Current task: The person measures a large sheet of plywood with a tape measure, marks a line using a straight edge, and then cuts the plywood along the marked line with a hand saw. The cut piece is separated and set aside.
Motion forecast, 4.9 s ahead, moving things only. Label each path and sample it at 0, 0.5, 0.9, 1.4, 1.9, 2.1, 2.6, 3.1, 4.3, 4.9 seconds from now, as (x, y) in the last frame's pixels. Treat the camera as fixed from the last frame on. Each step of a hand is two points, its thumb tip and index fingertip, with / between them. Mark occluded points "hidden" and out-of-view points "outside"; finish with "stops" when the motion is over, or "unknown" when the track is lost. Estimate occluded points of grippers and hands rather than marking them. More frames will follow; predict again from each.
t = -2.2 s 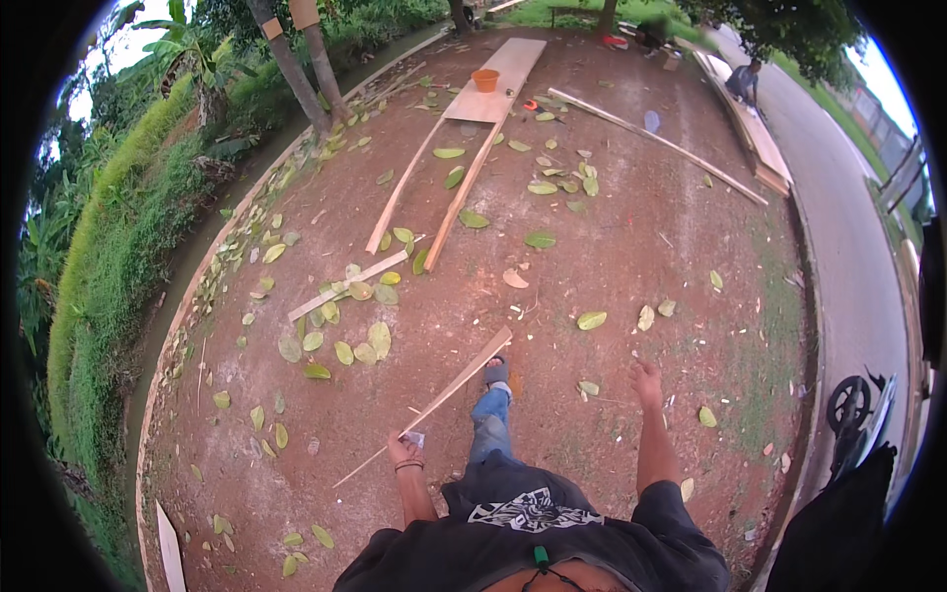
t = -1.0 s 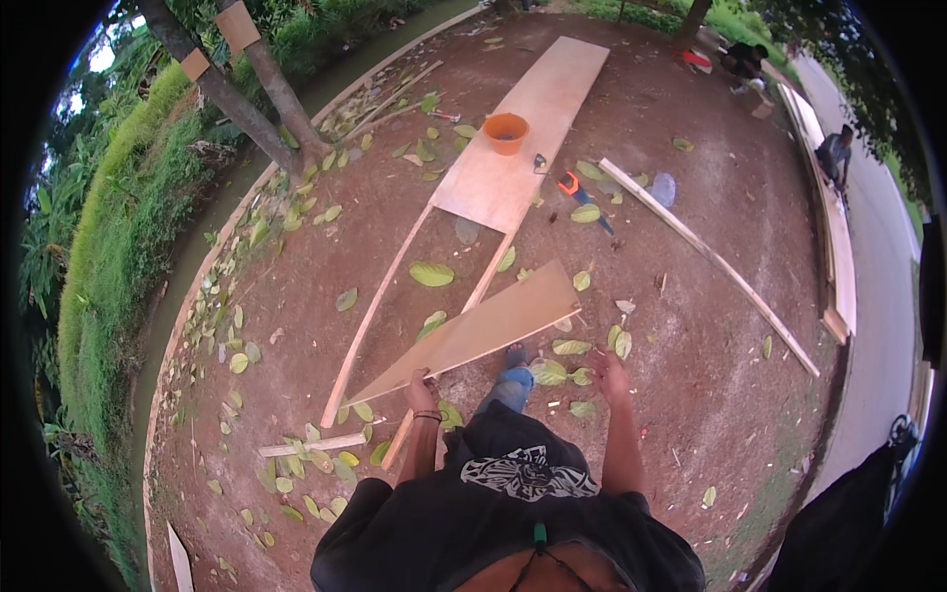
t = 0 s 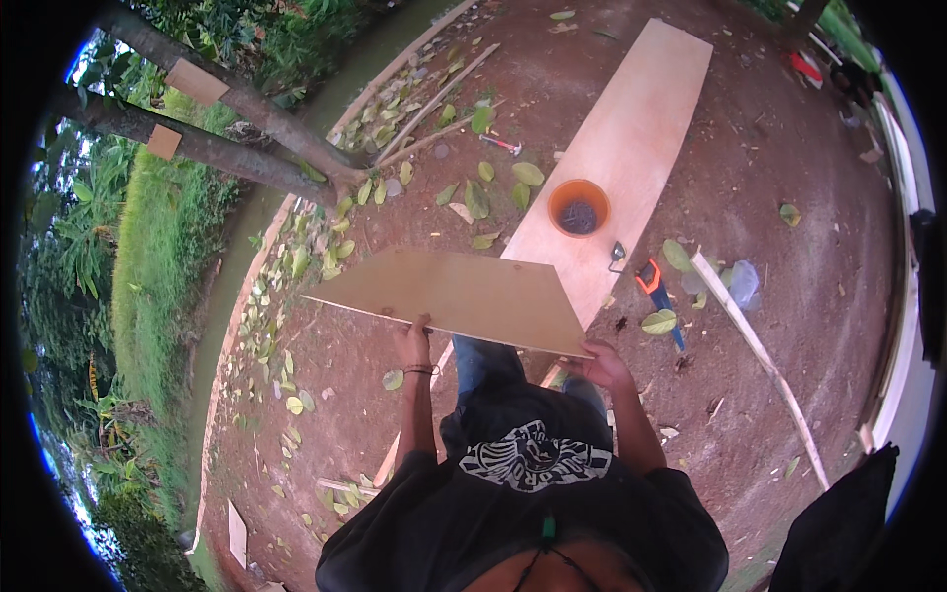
small square plywood piece: (456, 296) (397, 233) (396, 213) stops
orange bucket of nails: (579, 207) (579, 207) (579, 207) (579, 207) (578, 215) (580, 223) (482, 139) (450, 125) stops
yellow and black tape measure: (617, 253) (617, 253) (617, 253) (617, 253) (617, 253) (617, 253) (617, 253) (617, 253) (569, 190) (537, 190)
left hand: (424, 315)/(427, 326) (333, 228)/(331, 236) (321, 253)/(322, 256) (429, 164)/(430, 169) (433, 184)/(433, 184) (436, 185)/(437, 184) (431, 185)/(432, 184) (418, 177)/(420, 178) (566, 176)/(558, 182) (540, 180)/(533, 182)
right hand: (583, 341)/(567, 338) (416, 230)/(413, 230) (397, 255)/(397, 261) (542, 244)/(548, 252) (568, 252)/(581, 279) (561, 264)/(562, 269) (479, 190)/(481, 196) (462, 181)/(467, 180) (560, 183)/(575, 180) (530, 183)/(543, 184)

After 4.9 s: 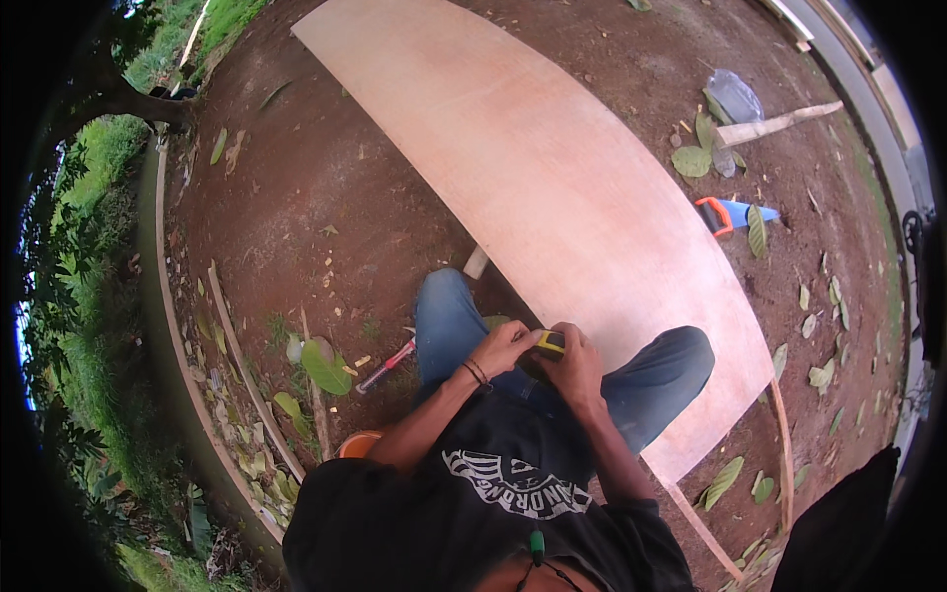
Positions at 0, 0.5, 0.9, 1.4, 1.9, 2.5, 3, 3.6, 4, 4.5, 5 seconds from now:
yellow and black tape measure: (550, 343) (543, 344) (541, 382) (571, 400) (572, 355) (561, 361) (556, 355) (557, 355) (557, 304) (452, 142) (428, 119)
left hand: (541, 332)/(531, 345) (530, 330)/(514, 339) (443, 246)/(444, 262) (280, 134)/(285, 149) (420, 201)/(440, 219) (384, 163)/(394, 180) (398, 151)/(405, 170) (402, 144)/(410, 158) (447, 176)/(461, 193) (470, 265)/(467, 267) (462, 268)/(460, 270)
right hand: (538, 355)/(556, 330) (532, 358)/(549, 329) (537, 395)/(527, 368) (563, 396)/(551, 384) (564, 350)/(557, 347) (553, 344)/(546, 345) (545, 337)/(540, 339) (542, 339)/(536, 342) (535, 280)/(532, 282) (424, 125)/(427, 139) (401, 106)/(405, 120)

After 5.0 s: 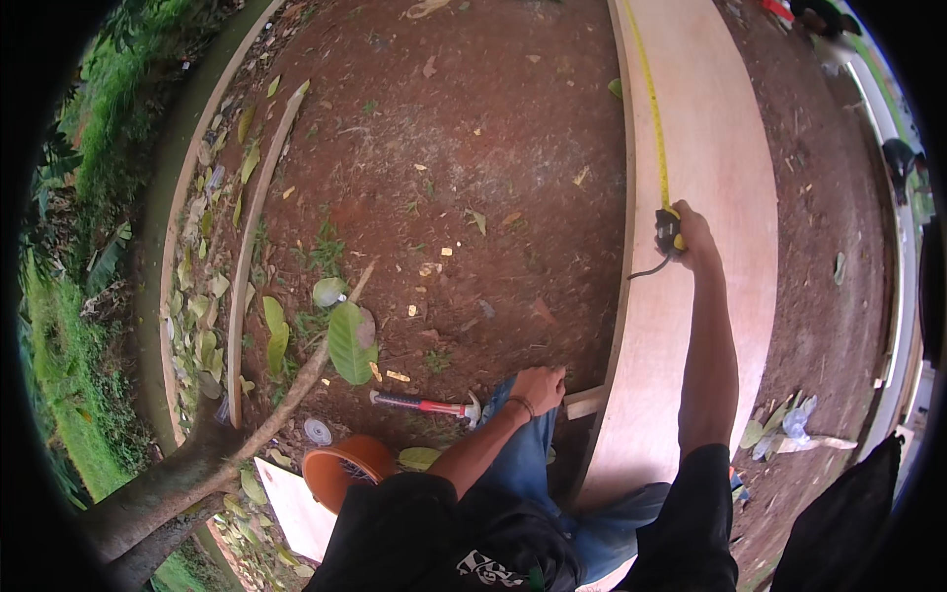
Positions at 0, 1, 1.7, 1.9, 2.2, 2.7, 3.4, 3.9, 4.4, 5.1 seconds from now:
yellow and black tape measure: (669, 231) (567, 532) outside outside stops
left hand: (561, 383)/(556, 380) (569, 421)/(575, 412) (573, 485)/(576, 480) (573, 483)/(576, 480) (569, 479)/(572, 476) (569, 481)/(573, 476) (566, 482)/(573, 476) (595, 475)/(599, 456) (602, 461)/(609, 443) (543, 554)/(546, 549)
right hand: (673, 204)/(659, 217) (579, 538)/(582, 529) outside/(535, 589) outside outside outside outside (394, 546)/(396, 544) (424, 580)/(430, 580) (527, 553)/(528, 547)

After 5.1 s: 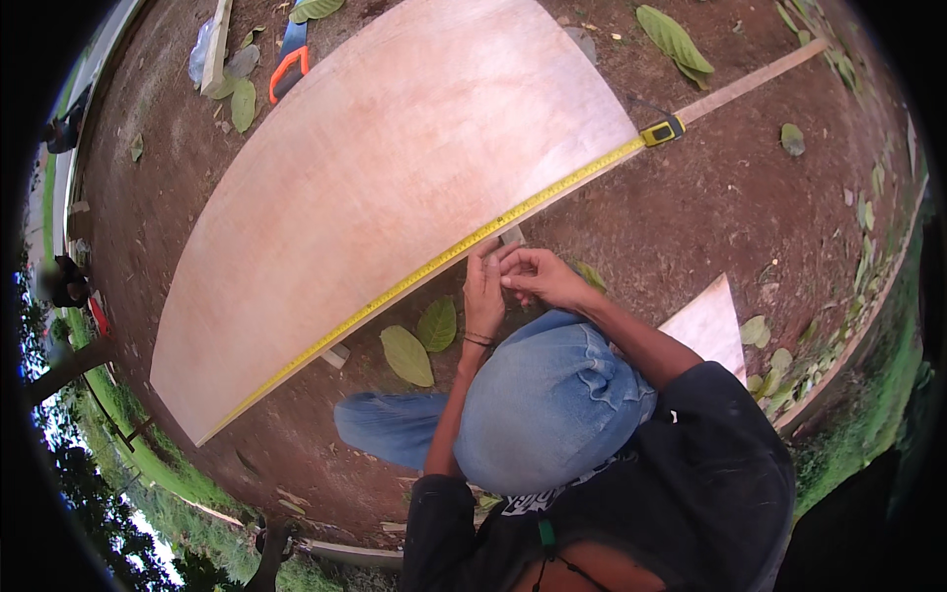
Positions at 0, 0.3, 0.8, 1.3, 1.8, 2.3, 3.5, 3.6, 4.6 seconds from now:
small marking nail: (500, 263) (526, 243) (567, 209) (563, 207) (564, 203) (558, 197) (565, 203) (564, 201) hidden
left hand: (491, 257)/(495, 240) (522, 222)/(484, 185) (542, 209)/(472, 153) (548, 208)/(470, 152) (550, 205)/(473, 152) (551, 200)/(473, 151) (558, 209)/(476, 152) unknown
right hand: (504, 278)/(499, 277) (584, 231)/(585, 233) (569, 218)/(575, 214) (565, 213)/(573, 211) (563, 208)/(572, 211) (562, 208)/(571, 209) (567, 209)/(574, 206) (567, 207)/(573, 204) (679, 139)/(668, 108)

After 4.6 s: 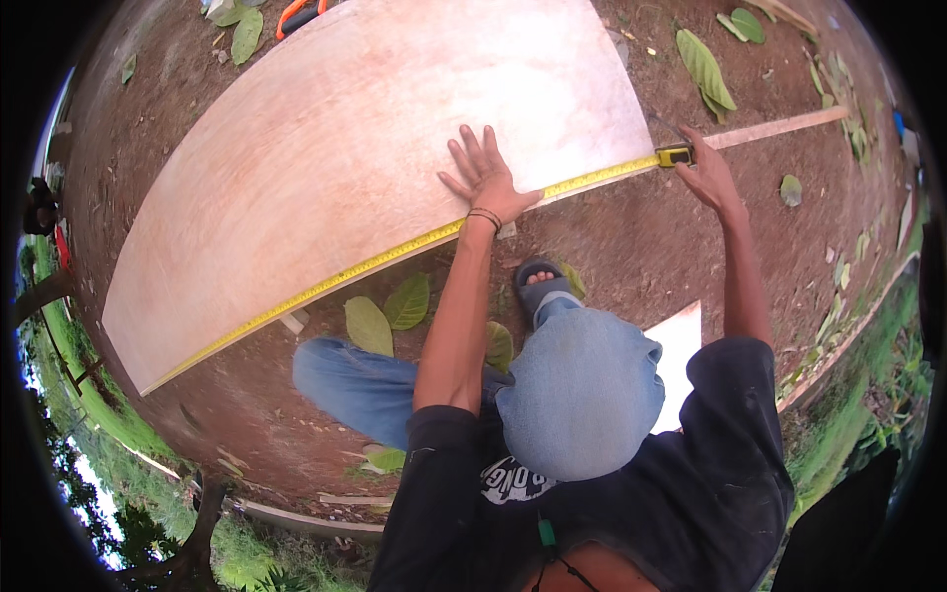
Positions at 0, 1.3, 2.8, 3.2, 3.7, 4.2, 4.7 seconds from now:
yellow and black tape measure: (675, 155) (475, 218) (437, 185) (407, 188) (370, 152) (379, 146) (378, 139)
left hand: (542, 199)/(485, 127) (392, 231)/(387, 235) (315, 219)/(329, 210) (294, 212)/(307, 204) (283, 183)/(295, 177) (291, 171)/(304, 166) (289, 167)/(302, 161)
right hand: (689, 163)/(685, 131) (495, 218)/(490, 192) (435, 198)/(442, 172) (409, 204)/(414, 177) (368, 168)/(378, 141) (377, 157)/(388, 133) (376, 149)/(387, 128)

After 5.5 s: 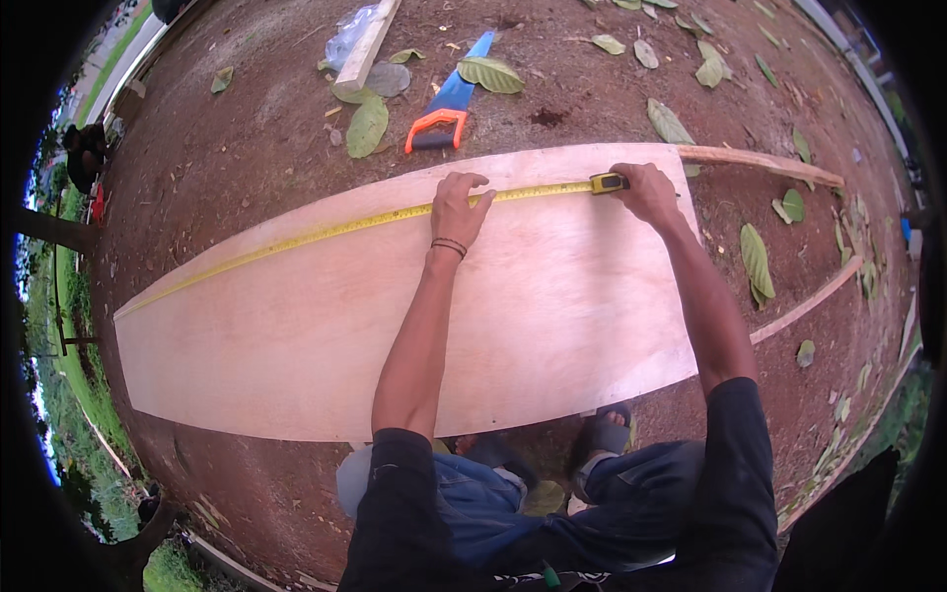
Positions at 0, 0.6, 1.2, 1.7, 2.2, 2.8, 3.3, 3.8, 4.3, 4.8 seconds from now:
yellow and black tape measure: (608, 182) (636, 145) (635, 151) (637, 151) (638, 151) (658, 147) stops
left hand: (490, 190)/(481, 182) (567, 157)/(556, 150) (578, 161)/(560, 154) (579, 160)/(563, 154) (578, 160)/(563, 156) (584, 159)/(565, 158) stops
right hand: (614, 194)/(612, 177) (648, 154)/(640, 135) (653, 154)/(644, 144) (658, 153)/(643, 138) (649, 154)/(648, 144) (605, 133)/(601, 133) (601, 142)/(595, 142) stops

